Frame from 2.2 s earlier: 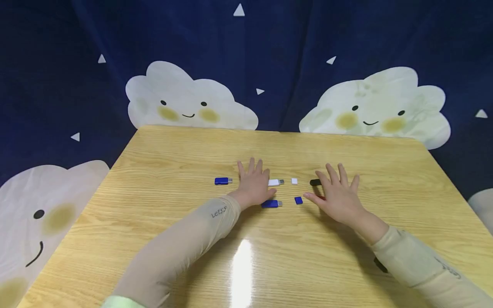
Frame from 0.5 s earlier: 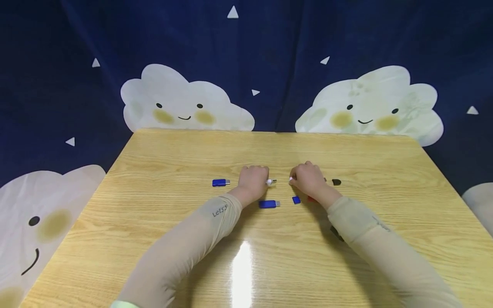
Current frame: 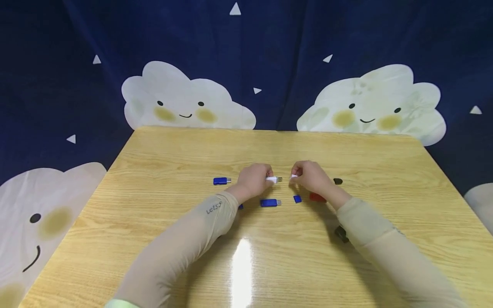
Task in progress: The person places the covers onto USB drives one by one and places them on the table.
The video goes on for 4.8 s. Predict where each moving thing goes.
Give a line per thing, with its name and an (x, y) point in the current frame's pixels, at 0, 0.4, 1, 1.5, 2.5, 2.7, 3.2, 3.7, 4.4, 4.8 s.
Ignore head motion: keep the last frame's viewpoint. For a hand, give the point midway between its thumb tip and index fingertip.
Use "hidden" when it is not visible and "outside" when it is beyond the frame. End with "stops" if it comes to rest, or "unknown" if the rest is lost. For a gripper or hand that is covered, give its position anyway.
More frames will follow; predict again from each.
white USB drive: (272, 180) (276, 178) (279, 179) (281, 181) (280, 180) (280, 181) (281, 181) (282, 183) (280, 178) (280, 177)

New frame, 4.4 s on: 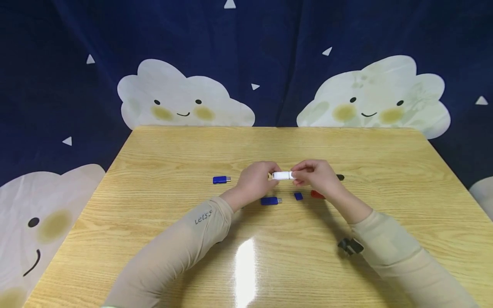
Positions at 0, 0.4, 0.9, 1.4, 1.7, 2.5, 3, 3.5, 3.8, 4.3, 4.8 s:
left hand: (281, 178) (280, 177) (275, 175) (273, 177) (270, 177) (270, 178) (270, 194) (270, 205) (271, 202) (270, 202) (274, 198)
right hand: (294, 173) (292, 176) (288, 175) (288, 177) (287, 178) (287, 178) (287, 178) (296, 174) (298, 188) (299, 198) (297, 194)

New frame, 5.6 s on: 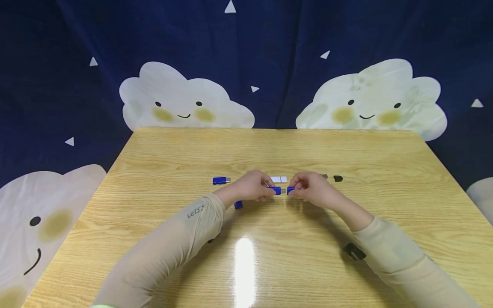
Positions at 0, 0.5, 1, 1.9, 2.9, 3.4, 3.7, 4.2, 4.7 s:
left hand: (277, 192) (278, 193) (280, 194) (282, 195) (282, 201) (277, 199) (276, 199) (275, 202) (276, 197)

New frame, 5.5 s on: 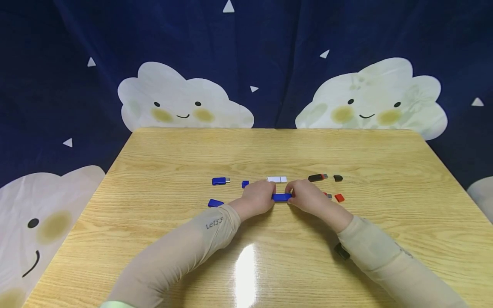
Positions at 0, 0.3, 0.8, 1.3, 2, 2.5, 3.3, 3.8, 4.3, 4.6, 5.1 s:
left hand: (274, 199) (273, 199) (273, 200) (272, 200) (274, 202) (273, 202) (251, 179) (222, 181) (221, 184) stops
right hand: (290, 199) (289, 199) (289, 200) (289, 201) (290, 201) (291, 201) (291, 199) (290, 198) (286, 193) (271, 186) (248, 184)

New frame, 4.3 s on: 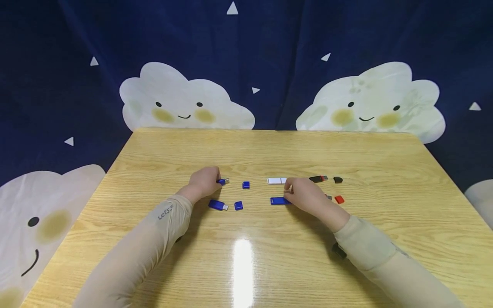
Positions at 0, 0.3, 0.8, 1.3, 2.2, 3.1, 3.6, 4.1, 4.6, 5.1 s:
blue USB drive: (221, 181) (220, 181) (219, 182) (218, 182) (231, 181) (256, 184) (256, 184) (258, 186) stops
blue USB cap: (246, 185) (246, 185) (245, 185) (245, 183) (258, 179) (273, 183) (272, 183) (270, 185) stops
left hand: (222, 184) (221, 185) (221, 185) (220, 184) (235, 184) (260, 185) (261, 186) (262, 187) stops
right hand: (287, 194) (272, 187) (248, 185) (248, 186) (260, 181) (275, 183) (275, 184) (272, 186) stops

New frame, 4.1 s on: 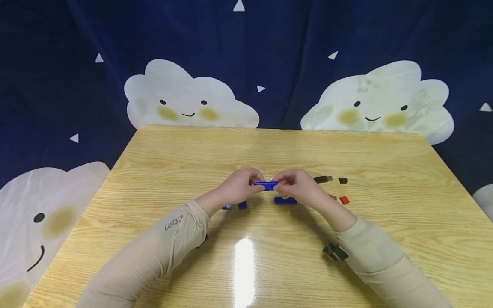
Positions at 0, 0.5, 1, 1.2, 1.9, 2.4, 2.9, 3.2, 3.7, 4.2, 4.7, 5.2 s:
blue USB drive: (263, 186) (264, 186) (265, 188) (265, 189) (268, 192) (268, 192) (268, 192) (268, 192) (265, 186) (263, 184) (253, 181) (245, 179)
blue USB cap: (274, 185) (274, 186) (275, 187) (275, 188) (276, 191) (277, 190) (277, 190) (277, 190) (276, 185) (275, 183) (264, 180) (256, 178)
left hand: (266, 187) (267, 188) (267, 189) (268, 190) (270, 192) (271, 192) (269, 192) (269, 193) (270, 187) (265, 185) (252, 182) (245, 181)
right hand: (276, 185) (276, 186) (276, 188) (277, 189) (277, 192) (277, 192) (276, 192) (277, 192) (278, 185) (275, 186) (263, 182) (256, 179)

